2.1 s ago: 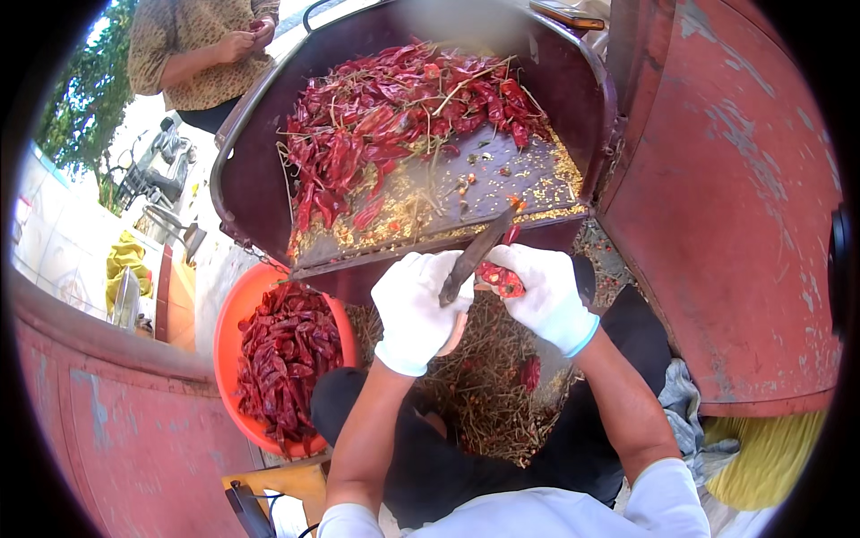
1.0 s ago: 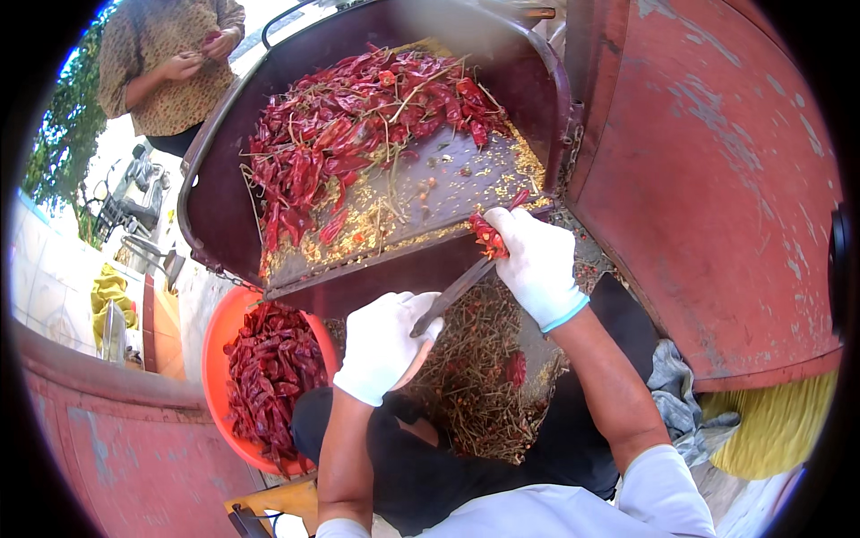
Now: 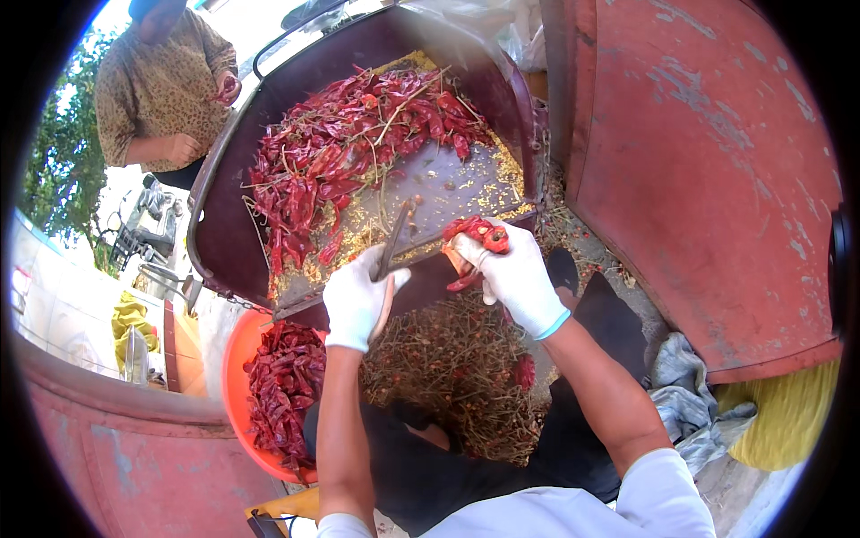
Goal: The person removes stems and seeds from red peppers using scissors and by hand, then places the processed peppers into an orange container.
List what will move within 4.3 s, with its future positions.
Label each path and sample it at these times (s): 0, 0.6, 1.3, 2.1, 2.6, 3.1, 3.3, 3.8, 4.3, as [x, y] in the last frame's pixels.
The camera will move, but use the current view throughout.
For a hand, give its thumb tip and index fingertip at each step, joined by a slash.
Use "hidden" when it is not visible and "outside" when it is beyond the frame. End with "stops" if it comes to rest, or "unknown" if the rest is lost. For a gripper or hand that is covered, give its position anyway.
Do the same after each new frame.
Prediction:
pink-handled scissors: [384, 266] [401, 213] stops
handful of trimmed red peppers: [473, 242] [473, 261] [385, 291] hidden hidden hidden hidden hidden hidden
cluster of red peppers with stems: [524, 371] [524, 371] [524, 371] [524, 363] [530, 350] [438, 319] [424, 291] [398, 255] [379, 274]
left hand: [405, 272]/[381, 248] [493, 273]/[455, 215] [390, 303]/[372, 273] [320, 320]/[307, 305] [356, 311]/[348, 296] [399, 317]/[393, 295] [432, 334]/[431, 304] [410, 287]/[389, 258] [393, 283]/[384, 263]
right hand: [459, 238]/[459, 244] [455, 227]/[445, 253] [391, 307]/[389, 315] [517, 373]/[538, 364] [526, 357]/[532, 356] [440, 292]/[452, 307] [429, 258]/[433, 280] [432, 236]/[424, 250] [413, 283]/[411, 247]

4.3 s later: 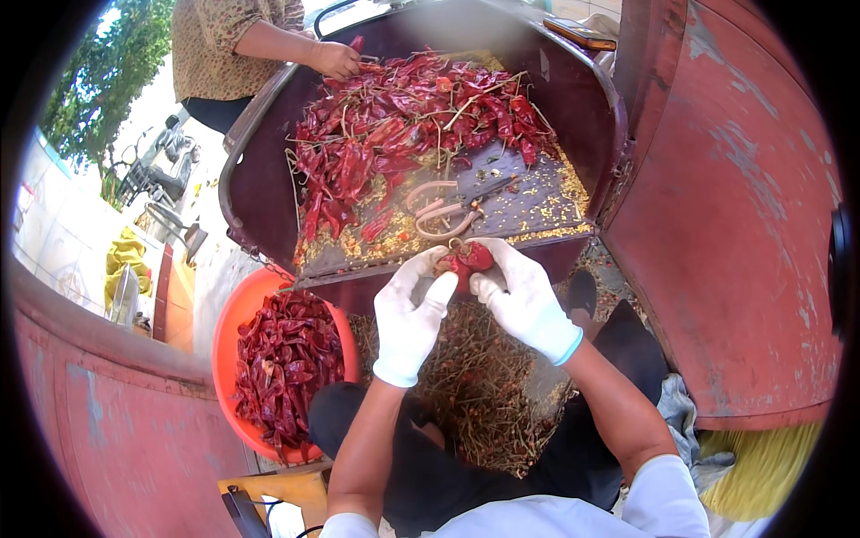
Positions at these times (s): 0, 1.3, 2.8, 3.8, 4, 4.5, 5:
cluster of red peppers with stems: [464, 262] [455, 287] [433, 289] [450, 304] [443, 300] [447, 309] [436, 296]
left hand: [450, 274]/[439, 251] [395, 269]/[414, 261] [455, 285]/[437, 254] [452, 304]/[445, 279] [469, 303]/[455, 281] [434, 309]/[448, 276] [451, 288]/[447, 273]
right hand: [472, 277]/[477, 240] [449, 284]/[445, 274] [451, 309]/[447, 270] [466, 288]/[466, 278] [469, 283]/[469, 272] [464, 289]/[465, 277] [487, 247]/[482, 246]

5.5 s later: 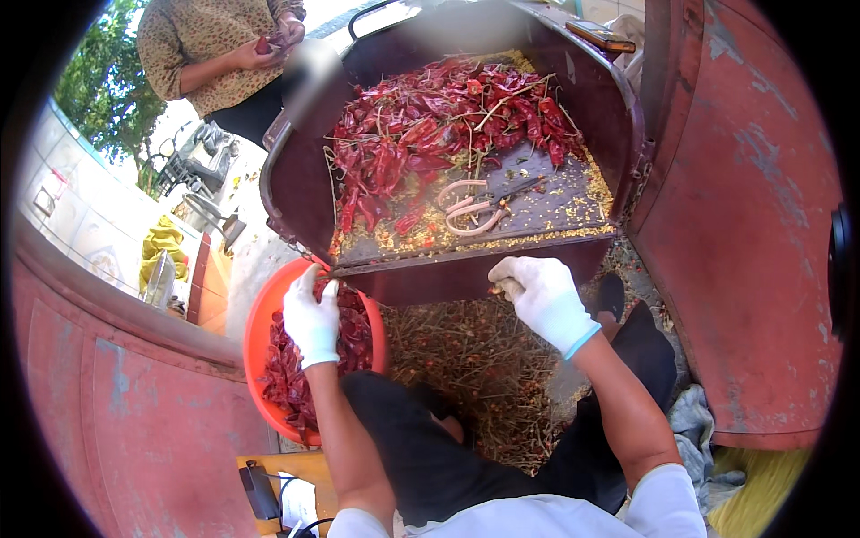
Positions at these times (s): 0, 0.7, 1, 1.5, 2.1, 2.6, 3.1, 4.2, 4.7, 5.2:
small dried red pepper: [407, 221] [421, 229] [475, 266] [486, 266] [507, 248] [513, 253] [502, 250] [503, 268] [512, 249] [498, 264]
short dried red pepper: hidden hidden hidden hidden hidden [418, 185] [412, 218] [493, 266] [494, 248] [479, 264]
left hand: [332, 285]/[312, 268] [405, 241]/[404, 225] [462, 269]/[464, 248] [471, 269]/[468, 258] [419, 249]/[421, 234] [424, 186]/[409, 179] [409, 210]/[408, 205] [471, 260]/[475, 267] [416, 251]/[413, 235] [470, 278]/[463, 256]
right hand: [504, 281]/[495, 275] [485, 276]/[483, 252] [472, 280]/[477, 243] [487, 270]/[488, 253] [499, 263]/[490, 244] [503, 265]/[493, 264] [490, 259]/[484, 250] [497, 273]/[490, 254] [497, 253]/[489, 243] [483, 269]/[476, 249]

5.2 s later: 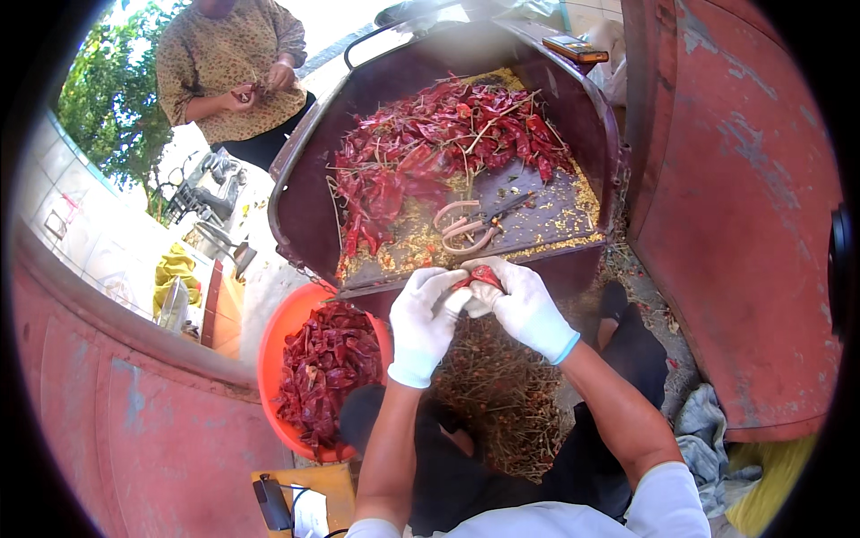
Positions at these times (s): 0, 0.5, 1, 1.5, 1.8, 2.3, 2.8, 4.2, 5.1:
pink-handled scissors: [484, 221] [484, 221] [486, 224] [458, 257] [478, 311] [498, 339] [466, 337] [472, 335] [479, 327]
small dried red pepper: [488, 277] [508, 261] [514, 239] [515, 241] [505, 255] [519, 247] [521, 248] [525, 271] [504, 278]
short dried red pepper: [473, 278] [505, 259] [513, 239] [514, 241] [503, 253] [516, 245] [518, 247] [523, 271] [500, 275]
left hand: [465, 292]/[458, 272] [388, 273]/[386, 262] [461, 234]/[463, 216] [460, 281]/[445, 243] [470, 320]/[486, 290] [495, 353]/[519, 334] [481, 329]/[470, 303] [479, 343]/[474, 312] [490, 327]/[480, 310]
right hand: [477, 283]/[471, 265] [511, 238]/[492, 242] [510, 244]/[504, 223] [509, 248]/[502, 234] [501, 261]/[491, 252] [508, 252]/[503, 245] [523, 253]/[513, 239] [527, 271]/[523, 265] [513, 271]/[502, 274]

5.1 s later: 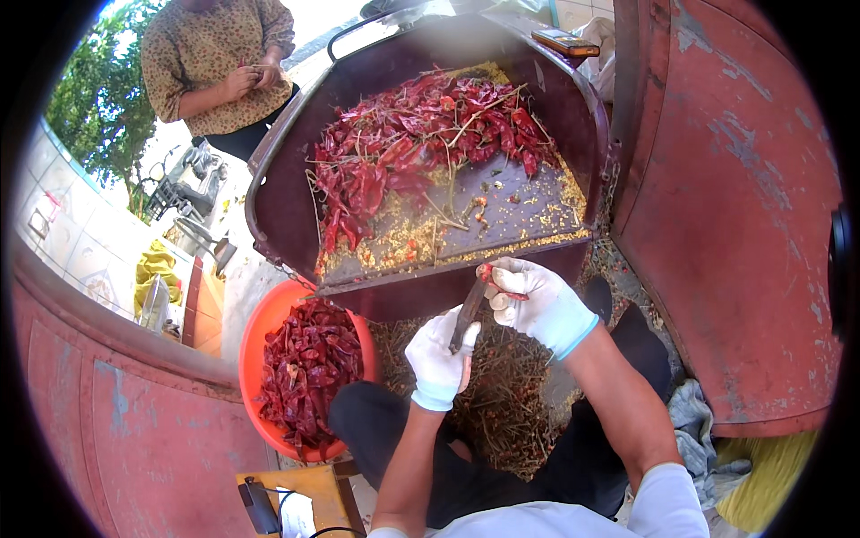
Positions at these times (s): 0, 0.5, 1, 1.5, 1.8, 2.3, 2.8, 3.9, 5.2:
pink-handled scissors: [464, 327] [455, 342] [462, 299] [472, 293] [475, 292] [464, 279] [467, 225] stops
small dried red pepper: [489, 276] [503, 248] [484, 277] [488, 281] [488, 279] [516, 249] [524, 260] [461, 255] [426, 257]
short dried red pepper: [485, 273] [501, 247] [483, 276] [486, 280] [486, 278] [515, 248] [520, 257] [458, 253] [422, 258]
dark red pepper with long stem: hidden hidden hidden hidden hidden hidden hidden [412, 226] [414, 259]
left hand: [474, 326]/[464, 308] [479, 344]/[484, 329] [463, 313]/[460, 271] [469, 307]/[466, 259] [470, 312]/[468, 266] [485, 289]/[460, 269] [446, 198]/[435, 192] [395, 226]/[395, 213] [394, 250]/[409, 247]
right hand: [499, 269]/[486, 272] [510, 247]/[506, 241] [500, 276]/[483, 273] [498, 276]/[489, 278] [499, 277]/[493, 280] [524, 252]/[513, 236] [533, 259]/[514, 238] [446, 257]/[448, 234] [413, 272]/[428, 269]

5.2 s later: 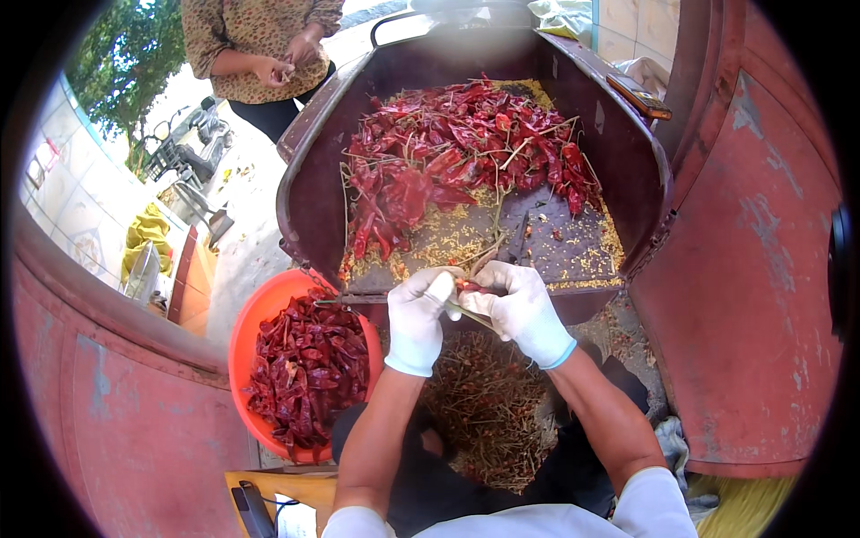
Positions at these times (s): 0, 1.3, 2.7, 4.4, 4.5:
small dried red pepper: [477, 286] [497, 293] hidden hidden hidden
short dried red pepper: [473, 286] [497, 293] hidden hidden hidden
dark red pepper with long stem: [465, 286] [495, 290] hidden hidden hidden
large red peppers: [575, 192] [575, 192] [575, 192] [554, 192] [552, 196]
left hand: [447, 275]/[459, 272] [507, 313]/[485, 279] [391, 276]/[387, 262] [459, 284]/[456, 266] [464, 284]/[460, 265]
right hand: [464, 300]/[475, 297] [508, 272]/[489, 278] outside [550, 192]/[554, 192] [548, 195]/[553, 197]

